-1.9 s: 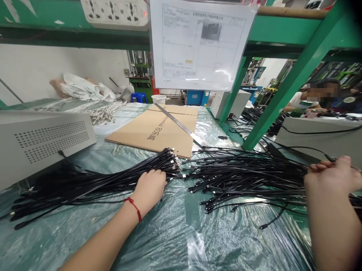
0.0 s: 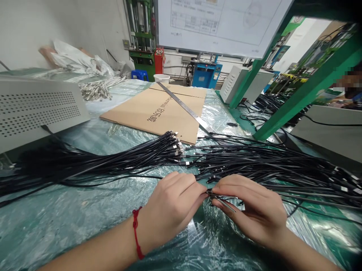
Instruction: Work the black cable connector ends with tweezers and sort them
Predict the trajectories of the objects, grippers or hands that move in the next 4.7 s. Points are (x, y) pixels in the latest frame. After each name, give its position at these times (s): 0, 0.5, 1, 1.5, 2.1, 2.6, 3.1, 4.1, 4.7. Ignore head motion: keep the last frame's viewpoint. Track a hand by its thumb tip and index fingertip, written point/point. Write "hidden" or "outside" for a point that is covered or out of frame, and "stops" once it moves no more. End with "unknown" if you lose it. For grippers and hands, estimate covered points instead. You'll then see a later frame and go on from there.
small metal clipper-style tweezers: (224, 200) (221, 176) (224, 204) (223, 203) (223, 185) (299, 141) (361, 143) (216, 174) (229, 172)
black USB cable: (133, 177) (121, 180) (114, 188) (114, 189) (112, 191) (234, 137) hidden hidden hidden
black USB cable: hidden hidden hidden hidden hidden hidden hidden (133, 174) (141, 174)
left hand: (205, 193)/(207, 195) (206, 192)/(211, 188) (205, 193)/(205, 193) (204, 194)/(201, 198) (202, 190)/(208, 186) (173, 164)/(175, 163) (170, 167)/(172, 168) (176, 170)/(176, 174) (201, 185)/(203, 184)
right hand: (217, 201)/(214, 194) (214, 180)/(213, 174) (217, 203)/(216, 193) (217, 202)/(214, 196) (214, 188)/(215, 178) (321, 127)/(308, 145) (335, 131)/(349, 133) (211, 178)/(209, 173) (223, 180)/(223, 172)

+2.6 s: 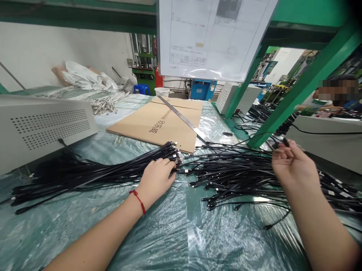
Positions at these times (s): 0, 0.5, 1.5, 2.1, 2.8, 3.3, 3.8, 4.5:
small metal clipper-style tweezers: (279, 149) (334, 150) (211, 179) (220, 177) (212, 196) (211, 197) (216, 186) (217, 178)
black USB cable: hidden hidden (137, 181) (146, 180) (151, 182) (151, 182) (154, 180) (149, 182)
left hand: (173, 171)/(174, 170) (170, 175)/(172, 175) (176, 178)/(176, 181) (196, 188)/(199, 188) (196, 193)/(200, 194) (197, 194)/(199, 198) (198, 194)/(201, 193) (195, 192)/(203, 186)
right hand: (293, 137)/(287, 153) (312, 140)/(323, 141) (206, 184)/(204, 179) (215, 184)/(215, 177) (207, 199)/(203, 189) (207, 198)/(201, 190) (208, 189)/(207, 182) (209, 185)/(210, 178)

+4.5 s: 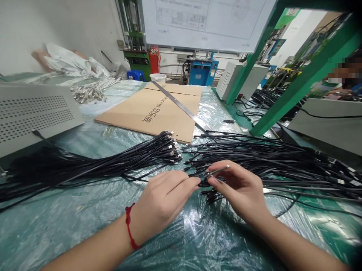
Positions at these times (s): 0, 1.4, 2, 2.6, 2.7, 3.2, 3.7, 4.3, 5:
small metal clipper-style tweezers: (218, 172) (214, 173) (265, 137) (290, 131) (294, 130) (223, 173) (223, 201) (217, 200) (227, 194)
black USB cable: (136, 179) (134, 182) (205, 142) hidden hidden hidden hidden hidden hidden
left hand: (192, 189)/(201, 181) (195, 187)/(199, 181) (170, 163)/(172, 163) (177, 174)/(177, 179) (184, 178)/(183, 182) (198, 192)/(204, 190) (196, 194)/(203, 193) (196, 195)/(201, 197) (196, 195)/(204, 194)
right hand: (209, 180)/(209, 172) (205, 178)/(206, 171) (263, 138)/(261, 140) unknown

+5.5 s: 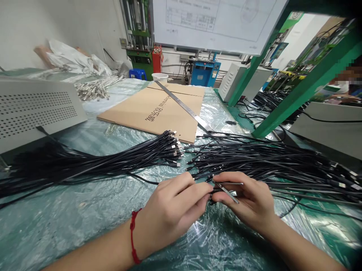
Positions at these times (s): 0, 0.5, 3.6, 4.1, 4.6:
small metal clipper-style tweezers: (227, 190) (224, 177) (236, 195) (225, 190) (228, 177)
black USB cable: (137, 177) (136, 176) (147, 173) (141, 175) (138, 174)
left hand: (204, 195)/(213, 189) (204, 193)/(210, 188) (204, 191)/(208, 185) (203, 189)/(211, 181) (198, 187)/(204, 184)
right hand: (213, 197)/(214, 180) (213, 187)/(213, 178) (234, 233)/(230, 216) (224, 195)/(217, 197) (216, 184)/(217, 183)

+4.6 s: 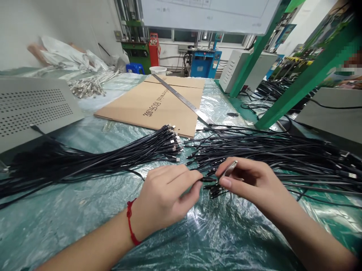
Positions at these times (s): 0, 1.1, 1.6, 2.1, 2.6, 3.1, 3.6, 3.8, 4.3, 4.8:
small metal clipper-style tweezers: (228, 171) (220, 190) (222, 184) (216, 169) (296, 127) outside outside (272, 128) (226, 176) (225, 188)
black USB cable: (133, 171) (131, 173) (132, 172) (129, 174) (226, 132) (300, 117) hidden hidden hidden hidden
black USB cable: hidden hidden hidden hidden hidden hidden (117, 173) (125, 173) (137, 168) (141, 169)
left hand: (197, 182)/(203, 179) (197, 187)/(201, 190) (197, 185)/(202, 187) (202, 183)/(203, 178) (165, 151)/(168, 145) (161, 149)/(163, 151) (180, 163)/(183, 166) (202, 180)/(209, 181) (200, 181)/(207, 178) (200, 184)/(207, 181)
right hand: (216, 179)/(217, 178) (209, 195)/(206, 182) (211, 186)/(209, 177) (206, 172)/(204, 166) (305, 110)/(303, 122) (359, 127)/outside (352, 112)/(358, 107) (266, 133)/(260, 127) (216, 181)/(213, 168) (217, 190)/(213, 178)

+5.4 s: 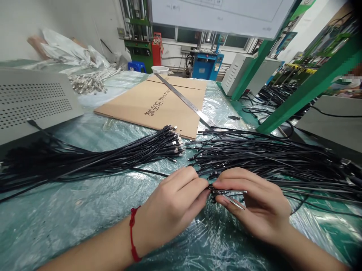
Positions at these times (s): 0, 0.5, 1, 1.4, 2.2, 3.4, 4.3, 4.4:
small metal clipper-style tweezers: (228, 196) (228, 170) (233, 206) (229, 204) (227, 174) outside (223, 165) (222, 165)
black USB cable: (146, 171) (145, 171) (142, 171) (141, 172) (139, 171) (276, 144) hidden hidden
left hand: (204, 190)/(211, 191) (208, 194)/(216, 184) (206, 191)/(210, 188) (205, 192)/(209, 190) (204, 187)/(209, 181) (153, 150)/(156, 151) (182, 168)/(192, 164) (189, 171)/(197, 168)
right hand: (220, 197)/(214, 187) (218, 176)/(215, 168) (220, 203)/(219, 190) (218, 199)/(217, 190) (216, 179)/(214, 171) outside (217, 170)/(216, 166) (216, 170)/(215, 166)

